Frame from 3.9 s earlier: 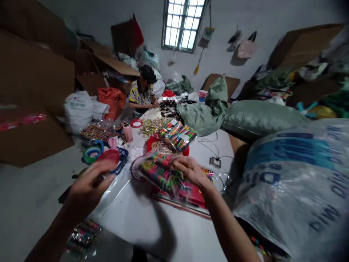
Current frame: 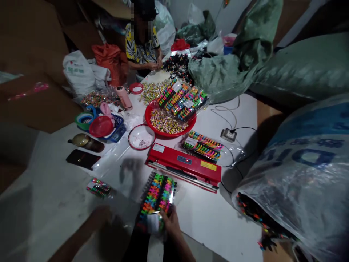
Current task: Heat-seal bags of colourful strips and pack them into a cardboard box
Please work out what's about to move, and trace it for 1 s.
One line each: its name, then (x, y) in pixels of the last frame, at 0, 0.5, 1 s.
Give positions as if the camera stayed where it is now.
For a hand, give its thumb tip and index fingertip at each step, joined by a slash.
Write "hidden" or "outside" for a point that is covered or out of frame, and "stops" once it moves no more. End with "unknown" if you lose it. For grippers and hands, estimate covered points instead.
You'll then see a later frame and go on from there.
clear bag of colourful strips: (157, 200) (123, 171) (123, 171)
clear bag of colourful strips: (203, 146) (201, 138) hidden
right hand: (161, 209)/(166, 200) (215, 154)/(227, 152) (215, 153)/(209, 157)

